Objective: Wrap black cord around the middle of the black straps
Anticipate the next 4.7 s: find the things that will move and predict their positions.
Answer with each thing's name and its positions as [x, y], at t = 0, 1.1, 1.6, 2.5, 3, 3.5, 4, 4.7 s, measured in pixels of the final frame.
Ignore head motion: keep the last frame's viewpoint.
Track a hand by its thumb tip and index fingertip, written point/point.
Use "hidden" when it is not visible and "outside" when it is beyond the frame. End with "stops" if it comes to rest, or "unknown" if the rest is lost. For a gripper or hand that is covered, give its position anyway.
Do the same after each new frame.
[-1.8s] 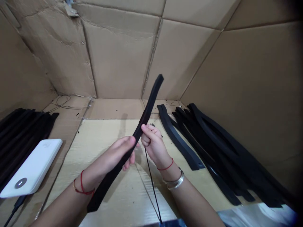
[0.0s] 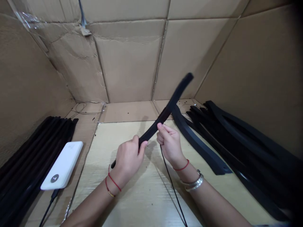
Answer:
thin black cord: [171, 180] [170, 179] [169, 180] [169, 178] [167, 179] [167, 180] [169, 182] [163, 182]
left hand: [147, 141]/[140, 148] [142, 140]/[139, 144] [147, 145]/[141, 147] [152, 148]/[140, 157] [149, 150]/[138, 154] [148, 145]/[138, 153] [148, 147]/[140, 151] [149, 147]/[147, 146]
right hand: [157, 123]/[161, 133] [156, 125]/[154, 126] [156, 123]/[152, 127] [156, 127]/[153, 130] [155, 128]/[148, 128] [153, 130]/[148, 132] [151, 131]/[146, 132] [151, 129]/[155, 136]

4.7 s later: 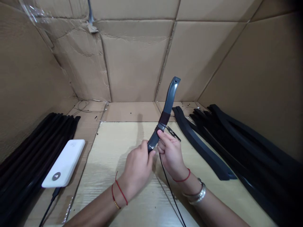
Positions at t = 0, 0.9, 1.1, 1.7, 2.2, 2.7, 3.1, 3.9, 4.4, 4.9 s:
curved black strap: [158, 132] [160, 128] [161, 127] [157, 132] [158, 128] [156, 129] [155, 130] [159, 130] [150, 135] [148, 135]
thin black cord: [168, 185] [176, 188] [176, 186] [174, 186] [173, 187] [174, 187] [172, 186] [171, 185] [174, 187] [177, 189]
left hand: [153, 149]/[151, 148] [153, 145]/[147, 152] [150, 146]/[144, 147] [154, 151]/[143, 157] [154, 149]/[144, 156] [155, 147]/[146, 159] [154, 149]/[145, 153] [151, 143]/[145, 147] [150, 139]/[153, 158] [143, 134]/[148, 158]
right hand: [157, 131]/[160, 138] [160, 129]/[153, 129] [160, 128]/[155, 130] [157, 131]/[152, 132] [155, 132]/[151, 133] [156, 132]/[157, 138] [155, 133]/[153, 138] [154, 134]/[149, 133] [151, 135]/[155, 146] [150, 140]/[151, 154]

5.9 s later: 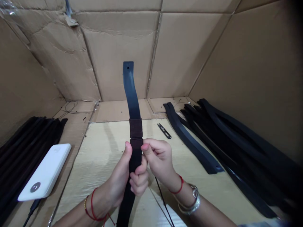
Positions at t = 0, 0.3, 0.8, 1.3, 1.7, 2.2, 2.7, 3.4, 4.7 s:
curved black strap: [136, 144] [135, 143] [136, 148] [135, 147] [132, 149] [140, 136] [132, 139] [142, 141] [146, 130]
thin black cord: [161, 197] [160, 195] [159, 199] [153, 189] [153, 189] [159, 189] [155, 190] [161, 193] [162, 189]
left hand: [128, 141]/[137, 173] [131, 139]/[137, 165] [128, 139]/[130, 176] [132, 137]/[133, 168] [126, 137]/[123, 171] [141, 144]/[134, 155] [129, 139]/[129, 157] [135, 144]/[141, 168] [140, 148]/[131, 149]
right hand: [141, 140]/[144, 160] [138, 143]/[141, 161] [140, 146]/[141, 165] [139, 143]/[139, 158] [136, 145]/[123, 145] [141, 134]/[136, 130] [137, 138]/[130, 136] [146, 133]/[139, 137] [142, 133]/[138, 131]

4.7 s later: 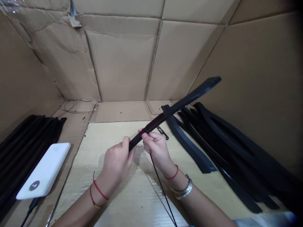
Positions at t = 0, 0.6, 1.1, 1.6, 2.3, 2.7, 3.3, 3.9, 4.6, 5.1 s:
curved black strap: [146, 131] [144, 132] [145, 133] [141, 133] [140, 133] [140, 132] [143, 133] [142, 133] [141, 134] [132, 135]
left hand: [140, 147]/[131, 149] [139, 148]/[132, 153] [132, 146]/[126, 151] [134, 146]/[128, 150] [138, 145]/[134, 154] [137, 143]/[128, 151] [131, 146]/[127, 148] [137, 150]/[130, 153] [136, 141]/[136, 155] [128, 137]/[134, 149]
right hand: [143, 133]/[138, 132] [141, 133]/[138, 137] [140, 137]/[147, 149] [136, 139]/[132, 137] [137, 134]/[133, 138] [138, 134]/[146, 146] [136, 136]/[132, 136] [136, 136]/[137, 142] [136, 137]/[137, 145] [135, 137]/[135, 144]

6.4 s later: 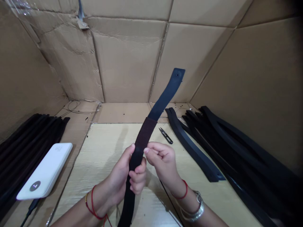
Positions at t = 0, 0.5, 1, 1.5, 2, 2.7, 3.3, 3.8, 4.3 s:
curved black strap: [139, 149] [139, 150] [135, 146] [139, 149] [137, 148] [136, 150] [130, 145] [131, 146] [135, 150]
thin black cord: [169, 199] [168, 200] [164, 193] [164, 193] [165, 192] [168, 196] [171, 202] [171, 201] [162, 193]
left hand: [136, 144]/[137, 171] [133, 141]/[135, 173] [130, 144]/[134, 166] [133, 146]/[138, 169] [132, 145]/[135, 168] [132, 144]/[135, 167] [126, 140]/[129, 160] [127, 140]/[129, 161] [128, 143]/[126, 173]
right hand: [143, 147]/[147, 160] [142, 147]/[149, 159] [138, 143]/[146, 154] [140, 141]/[151, 155] [142, 138]/[148, 150] [140, 141]/[148, 153] [134, 144]/[133, 148] [136, 142]/[133, 145] [137, 148]/[130, 150]

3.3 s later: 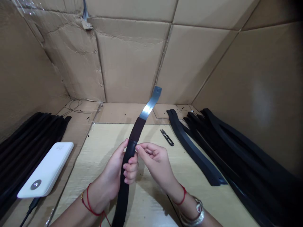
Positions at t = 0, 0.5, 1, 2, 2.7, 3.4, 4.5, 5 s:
curved black strap: [131, 146] [132, 147] [136, 151] [141, 142] [123, 140] [106, 131] [130, 143] [132, 144]
thin black cord: [172, 205] [173, 204] [163, 196] [171, 199] [172, 190] [173, 169] [147, 188] [149, 187]
left hand: [127, 141]/[130, 161] [128, 141]/[130, 162] [129, 144]/[127, 174] [141, 152]/[139, 159] [125, 136]/[127, 149] [107, 126]/[109, 138] [131, 138]/[131, 161] [134, 140]/[134, 163]
right hand: [135, 145]/[134, 149] [138, 144]/[135, 146] [139, 150]/[131, 151] [140, 142]/[138, 140] [142, 142]/[141, 149] [153, 134]/[152, 139] [142, 138]/[142, 148] [133, 146]/[138, 149]

